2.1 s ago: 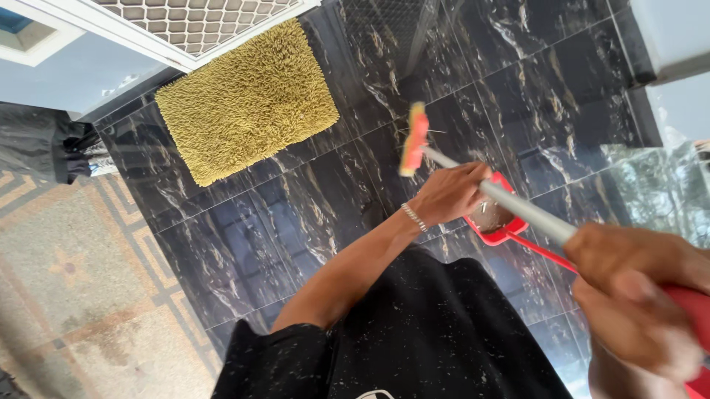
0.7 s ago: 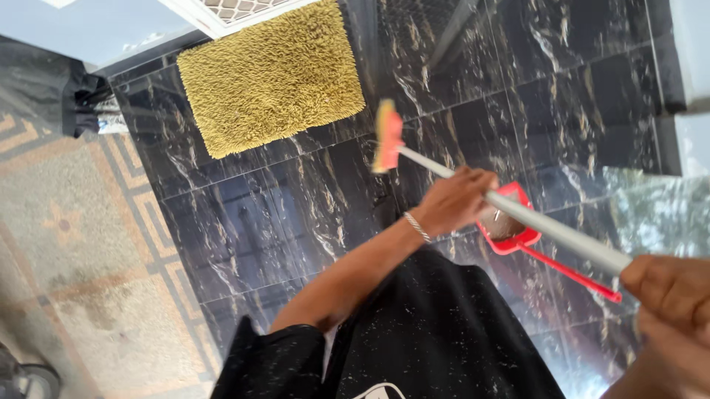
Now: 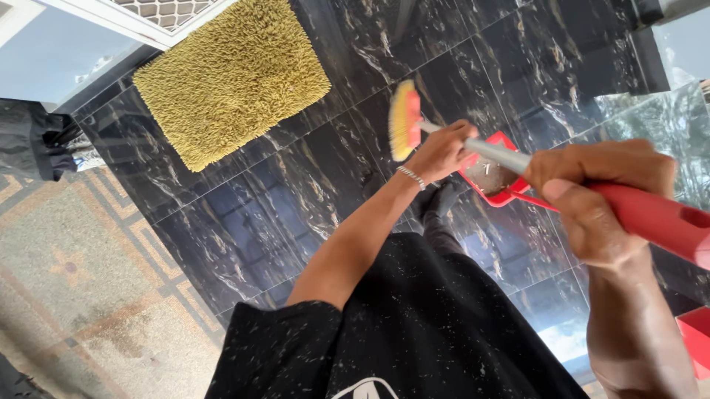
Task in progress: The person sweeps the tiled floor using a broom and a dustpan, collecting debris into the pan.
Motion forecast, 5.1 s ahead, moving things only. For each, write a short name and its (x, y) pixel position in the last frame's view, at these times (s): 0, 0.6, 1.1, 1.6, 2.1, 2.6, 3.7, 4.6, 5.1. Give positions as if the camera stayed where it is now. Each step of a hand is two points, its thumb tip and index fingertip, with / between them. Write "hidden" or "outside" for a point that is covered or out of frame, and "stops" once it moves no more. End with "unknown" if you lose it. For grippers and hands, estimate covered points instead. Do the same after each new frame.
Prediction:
broom with grey pole, red grip and yellow bristles: (483, 149) (380, 172) (422, 173) (421, 164) (450, 165) (401, 210) (368, 167) (472, 112) (514, 131)
left hand: (472, 149)/(469, 139) (377, 162)/(365, 172) (437, 160)/(414, 173) (429, 160)/(403, 173) (469, 144)/(443, 154) (408, 194)/(394, 210) (378, 153)/(366, 166) (473, 101)/(446, 112) (486, 131)/(481, 123)
right hand: (560, 186)/(555, 194) (471, 172)/(473, 185) (463, 189)/(456, 193) (542, 138)/(556, 170) (481, 237)/(511, 238) (468, 201)/(474, 207) (422, 142)/(443, 161) (572, 129)/(576, 149) (655, 115)/(631, 155)

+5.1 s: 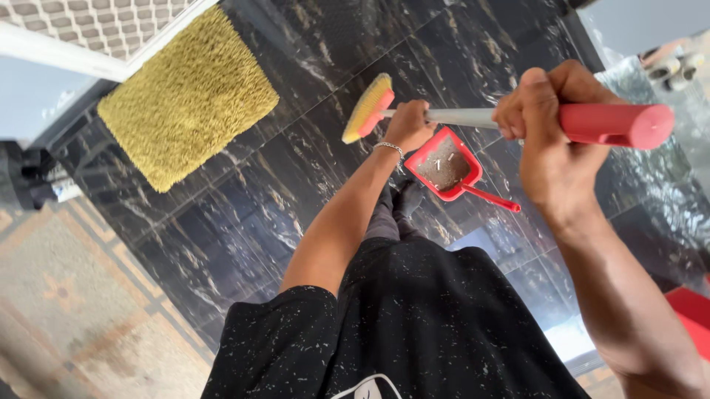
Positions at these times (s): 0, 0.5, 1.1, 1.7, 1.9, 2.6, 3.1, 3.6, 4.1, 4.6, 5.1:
broom with grey pole, red grip and yellow bristles: (444, 116) (509, 104) (508, 162) (506, 154) (507, 183) (524, 184) (524, 177) (515, 180) (466, 153) (493, 133) (481, 136)
red long-handled dustpan: (444, 165) (444, 165) (444, 165) (444, 165) (444, 165) (444, 165) (444, 165) (444, 165) (479, 153) (466, 138) (485, 140)
left hand: (432, 120)/(426, 114) (477, 94)/(480, 87) (469, 158)/(469, 156) (473, 147)/(471, 142) (478, 175)/(480, 167) (497, 176)/(487, 174) (491, 167)/(488, 165) (483, 163)/(470, 164) (458, 135)/(445, 143) (484, 117)/(475, 122) (474, 118)/(470, 122)
right hand: (530, 73)/(525, 117) (674, 165)/(642, 177) (694, 190)/(613, 212) (668, 205)/(639, 233) (612, 221)/(595, 249) (670, 232)/(640, 262) (669, 246)/(667, 276) outside/(672, 294) (521, 184)/(532, 175) (494, 182)/(502, 182) (560, 186)/(566, 190)

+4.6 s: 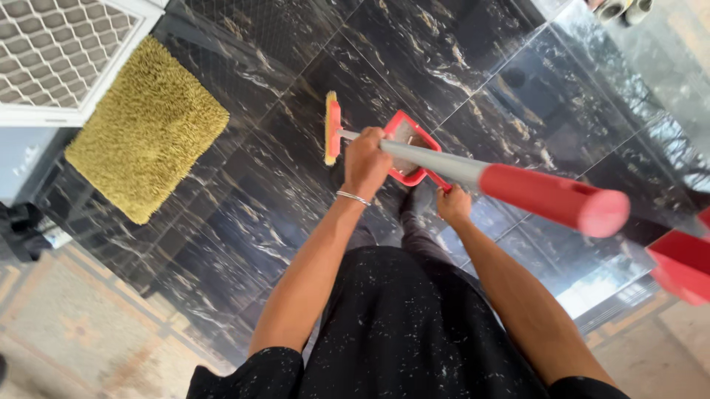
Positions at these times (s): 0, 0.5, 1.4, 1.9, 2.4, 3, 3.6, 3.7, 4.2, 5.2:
broom with grey pole, red grip and yellow bristles: (402, 151) (395, 153) (411, 158) (388, 146) (384, 144) (401, 97) (431, 123) (430, 141) (412, 144) (400, 145)
red long-handled dustpan: (408, 146) (429, 146) (462, 154) (420, 167) stops
left hand: (388, 136)/(383, 142) (385, 137)/(385, 139) (407, 145)/(403, 145) (372, 147)/(370, 153) (391, 147)/(383, 142) (394, 102)/(393, 97) (431, 133)/(425, 121) (433, 147)/(429, 134) (409, 150)/(402, 143) (410, 127)/(398, 118)
right hand: (439, 189)/(448, 188) (505, 188)/(514, 190) (525, 178)/(540, 178) (454, 139)/(436, 81) (387, 113)/(428, 148) (426, 81)/(430, 128) (471, 93)/(455, 154) (473, 103)/(462, 167) (493, 147)/(490, 171) (420, 174)/(415, 195)

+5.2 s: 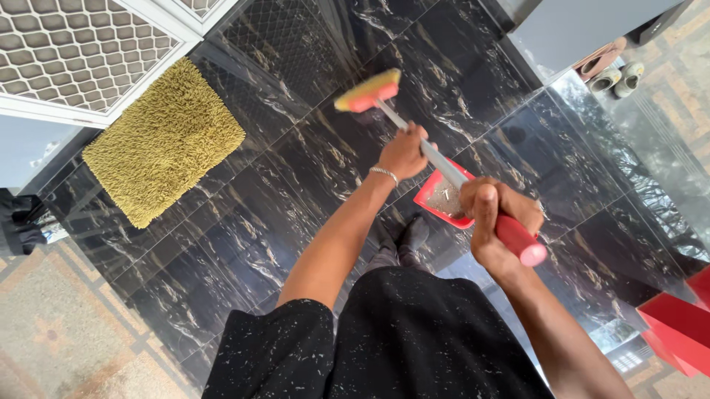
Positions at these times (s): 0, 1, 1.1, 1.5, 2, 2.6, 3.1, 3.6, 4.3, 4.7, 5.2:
broom with grey pole, red grip and yellow bristles: (436, 158) (473, 184) (491, 194) (513, 193) (494, 202) (364, 122) (405, 127) (420, 128) (422, 105) (433, 91) (464, 110)
left hand: (434, 145)/(422, 136) (452, 190)/(451, 178) (472, 202)/(473, 191) (486, 201)/(485, 190) (476, 204)/(476, 195) (360, 120)/(348, 120) (418, 123)/(408, 131) (433, 127)/(428, 127) (426, 109)/(421, 113) (427, 98)/(422, 90) (443, 119)/(447, 115)
right hand: (490, 182)/(472, 203) (587, 168)/(566, 224) (592, 162)/(573, 221) (689, 202)/(646, 251) (584, 189)/(567, 234) (474, 149)/(470, 164) (481, 141)/(486, 183) (488, 225)/(524, 229) (490, 113)/(494, 136) (499, 184)/(535, 207) (547, 154)/(539, 173)

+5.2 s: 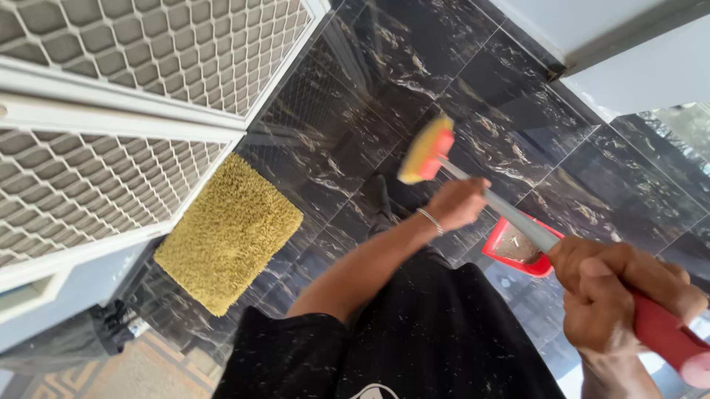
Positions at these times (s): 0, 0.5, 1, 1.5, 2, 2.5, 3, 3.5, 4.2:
broom with grey pole, red grip and yellow bristles: (499, 205) (483, 179) (466, 182) (463, 163) (411, 112) (444, 127) (458, 126) (513, 167) (417, 88)
left hand: (478, 203)/(481, 199) (452, 175)/(457, 166) (452, 185)/(459, 169) (444, 167)/(454, 149) (403, 119)/(400, 103) (441, 138)/(433, 131) (444, 138)/(439, 137) (501, 174)/(491, 165) (407, 97)/(401, 97)
right hand: (596, 261)/(595, 280) (572, 247)/(565, 263) (521, 210)/(517, 249) (517, 190)/(521, 220) (488, 144)/(492, 161) (527, 174)/(527, 186) (551, 157)/(545, 162) (562, 174)/(562, 195) (544, 83)/(545, 97)

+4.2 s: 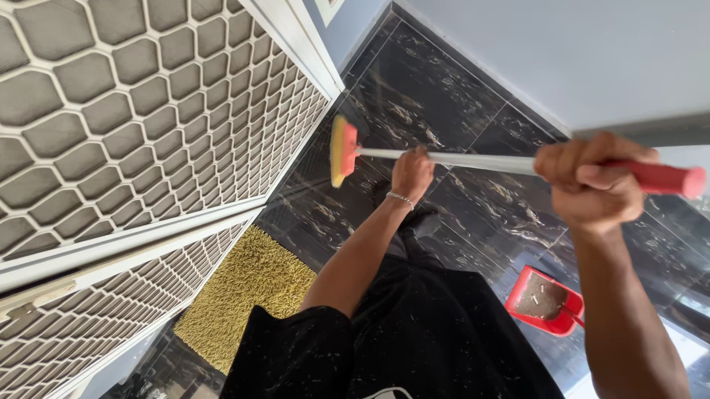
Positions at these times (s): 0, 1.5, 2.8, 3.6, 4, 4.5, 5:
broom with grey pole, red grip and yellow bristles: (448, 158) (374, 223) (421, 194) (453, 199) (434, 184) (456, 186) (450, 189)
left hand: (431, 157)/(425, 157) (374, 217)/(369, 208) (414, 174)/(406, 179) (437, 192)/(440, 187) (422, 178)/(422, 170) (441, 175)/(440, 167) (443, 186)/(439, 174)
right hand: (588, 176)/(588, 186) (485, 243)/(512, 243) (520, 252)/(528, 260) (562, 299)/(558, 313) (532, 254)/(529, 269) (579, 313)/(583, 333) (529, 252)/(507, 282)

